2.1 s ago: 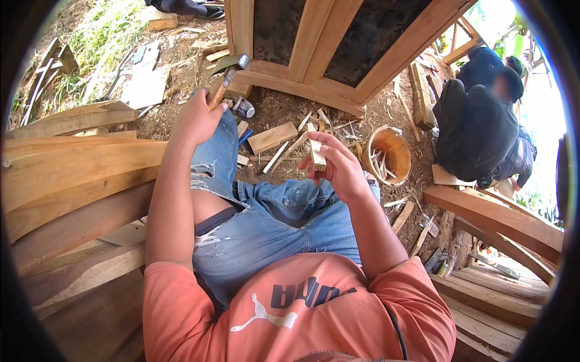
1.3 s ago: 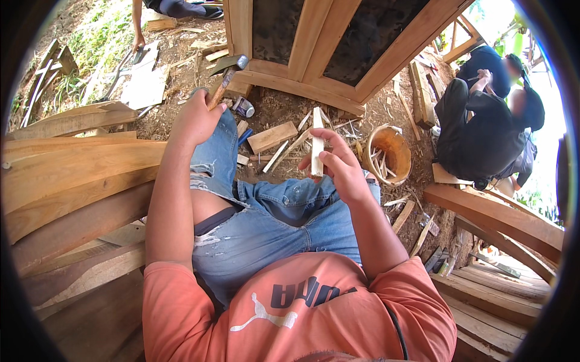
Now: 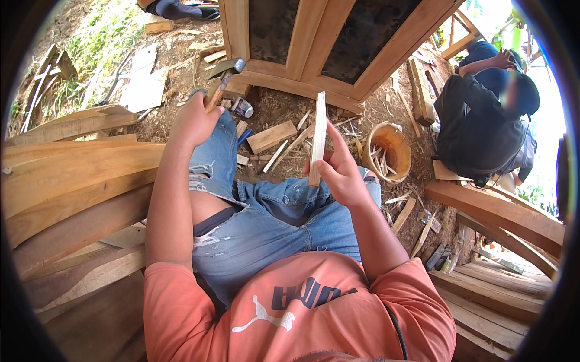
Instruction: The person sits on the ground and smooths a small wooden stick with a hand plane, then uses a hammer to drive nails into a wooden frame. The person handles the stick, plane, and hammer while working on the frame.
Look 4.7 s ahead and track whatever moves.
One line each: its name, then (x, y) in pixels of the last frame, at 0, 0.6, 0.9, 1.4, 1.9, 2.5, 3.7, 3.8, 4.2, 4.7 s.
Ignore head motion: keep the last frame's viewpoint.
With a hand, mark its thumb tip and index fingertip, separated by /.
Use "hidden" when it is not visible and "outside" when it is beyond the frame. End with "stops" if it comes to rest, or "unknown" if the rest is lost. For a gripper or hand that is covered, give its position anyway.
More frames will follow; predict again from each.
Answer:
hatchet with wooden handle: (218, 91) (217, 91) (208, 125) (321, 147) (385, 202) (381, 238) stops
small pale wooden stick: (318, 139) (318, 149) (330, 170) (435, 205) (455, 256) (421, 247) (368, 223) (364, 222) (347, 202) (348, 88)
left hand: (220, 106)/(203, 102) (220, 110)/(202, 99) (214, 143)/(204, 133) (348, 164)/(338, 163) (413, 208)/(404, 210) (416, 230)/(411, 221) (239, 174)/(226, 171) (320, 220)/(312, 207) (347, 211)/(346, 203) (350, 98)/(346, 88)
right hand: (318, 162)/(326, 123) (319, 169)/(317, 143) (330, 187)/(327, 172) (427, 217)/(431, 205) (448, 263)/(453, 253) (412, 261)/(417, 245) (363, 247)/(366, 228) (357, 246)/(359, 228) (380, 250)/(378, 255) (369, 290)/(367, 299)

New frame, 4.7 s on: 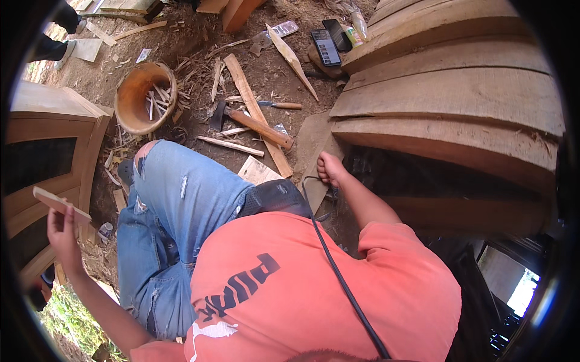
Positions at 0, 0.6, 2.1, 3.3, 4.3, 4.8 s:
small pale wooden stick: (62, 205) (113, 24) (193, 349) (163, 320) (162, 278) (154, 304)
left hand: (66, 208)/(63, 199) (103, 43)/(103, 40) (200, 352)/(192, 343) (160, 330)/(164, 312) (162, 289)/(160, 276) (155, 314)/(150, 302)
right hand: (319, 154)/(327, 163) (319, 169)/(321, 181) (290, 99)/(288, 94) (280, 105)/(282, 109) (258, 116)/(267, 118) (239, 111)/(241, 111)

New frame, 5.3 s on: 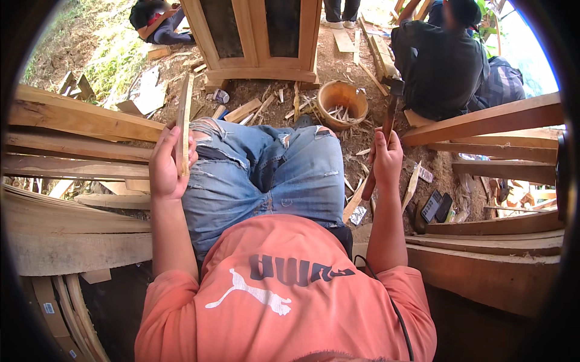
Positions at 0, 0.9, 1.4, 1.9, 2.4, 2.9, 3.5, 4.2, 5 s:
hatchet with wooden handle: (387, 131) (360, 87) (375, 28) (342, 90) (264, 114) (268, 124) (277, 109) (258, 124) (245, 118)
small pale wooden stick: (184, 125) (182, 99) (190, 96) (194, 94) (249, 95) (266, 94) (258, 103) (260, 95) (253, 88)
left hand: (172, 127)/(184, 118) (164, 105)/(184, 97) (149, 3)/(159, 10) (186, 99)/(197, 93) (241, 100)/(253, 96) (251, 112)/(258, 104) (246, 115)/(257, 110) (242, 112)/(253, 111) (234, 117)/(241, 110)
right hand: (379, 131)/(376, 131) (357, 92)/(358, 98) (363, 9)/(364, 20) (356, 99)/(358, 107) (282, 143)/(293, 130) (279, 153)/(290, 135) (286, 140)/(303, 127) (275, 152)/(292, 139) (261, 151)/(280, 134)

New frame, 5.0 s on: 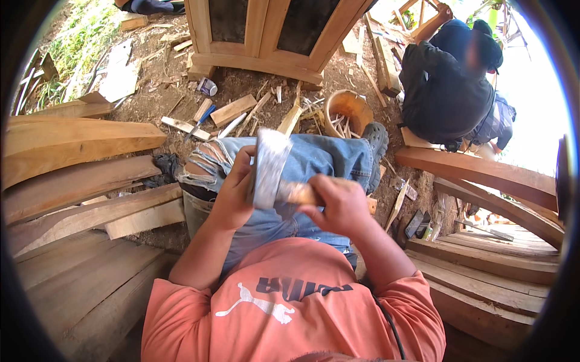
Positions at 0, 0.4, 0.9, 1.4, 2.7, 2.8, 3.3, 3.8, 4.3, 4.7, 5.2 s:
hatchet with wooden handle: (299, 192) (300, 196) (295, 200) (333, 137) (314, 131) (319, 134) (347, 131) (355, 168) (343, 152) (357, 144) (311, 189)
small pale wooden stick: (288, 125) (290, 129) (285, 131) (218, 134) (110, 157) (121, 129) (158, 138) (147, 107) (182, 132) (273, 107) (298, 122)
left hand: (262, 163)/(270, 152) (261, 166)/(269, 153) (258, 176)/(263, 153) (208, 152)/(218, 143) (126, 168)/(120, 157) (136, 146)/(130, 136) (165, 149)/(167, 143) (149, 119)/(155, 117) (176, 152)/(188, 128) (263, 123)/(278, 115) (274, 145)/(288, 143)
right hand: (296, 210)/(316, 189) (296, 216)/(316, 196) (295, 216)/(315, 195) (323, 148)/(335, 149) (312, 131)/(325, 134) (316, 140)/(329, 139) (340, 148)/(348, 145) (360, 181)/(367, 179) (347, 165)/(353, 162) (354, 158)/(361, 146) (300, 204)/(314, 179)

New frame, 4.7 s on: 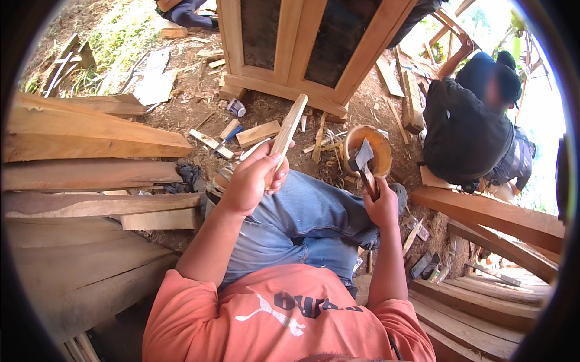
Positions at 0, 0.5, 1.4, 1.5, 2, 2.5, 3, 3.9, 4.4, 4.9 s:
hatchet with wooden handle: (370, 178) (314, 218) (318, 194) (309, 212) (315, 196) (316, 197) (329, 195) (328, 188) (306, 212) (301, 208)
small pale wooden stick: (286, 138) (310, 153) (315, 137) (309, 148) (315, 137) (315, 139) (327, 139) (310, 147) (301, 152) (301, 148)
left hand: (275, 152)/(291, 145) (285, 173)/(299, 171) (286, 176)/(299, 167) (287, 178)/(298, 168) (284, 166)/(299, 167) (283, 178)/(297, 177) (289, 177)/(302, 178) (297, 178)/(302, 184) (281, 177)/(290, 174) (284, 185)/(289, 171)
right hand: (365, 192)/(373, 180) (302, 231)/(319, 209) (305, 209)/(331, 198) (298, 225)/(322, 211) (304, 213)/(330, 203) (303, 217)/(328, 206) (318, 209)/(342, 204) (317, 200)/(340, 198) (297, 221)/(322, 211) (293, 223)/(317, 214)

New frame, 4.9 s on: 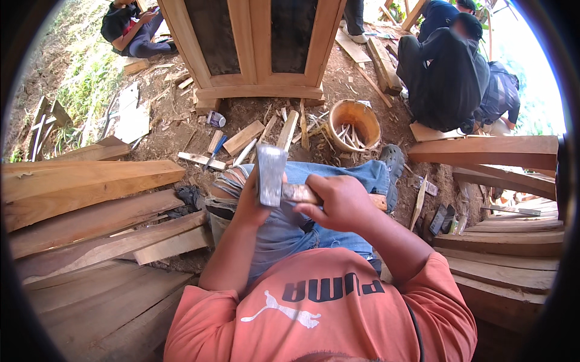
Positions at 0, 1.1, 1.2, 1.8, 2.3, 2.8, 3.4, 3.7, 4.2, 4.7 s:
hatchet with wooden handle: (302, 193) (302, 196) (312, 154) (310, 170) (358, 128) (302, 206) (308, 198) (304, 204) (308, 193) (303, 190)
small pale wooden stick: (285, 136) (283, 140) (284, 137) (289, 120) (274, 152) (281, 150) (287, 137) (288, 144) (288, 138) (290, 134)
left hand: (279, 176)/(280, 162) (270, 169)/(276, 161) (278, 167)/(286, 161) (273, 165)/(282, 165) (263, 157)/(280, 160) (264, 162)/(284, 170) (269, 164)/(284, 161) (276, 177)/(286, 159) (287, 185)/(288, 170) (287, 177)/(285, 162)
right hand: (297, 210)/(319, 195) (299, 211)/(321, 194) (306, 170)/(330, 160) (307, 186)/(322, 168) (356, 109)/(346, 129) (296, 222)/(317, 204) (300, 214)/(322, 197) (299, 219)/(320, 201) (302, 211)/(326, 192) (296, 207)/(319, 190)

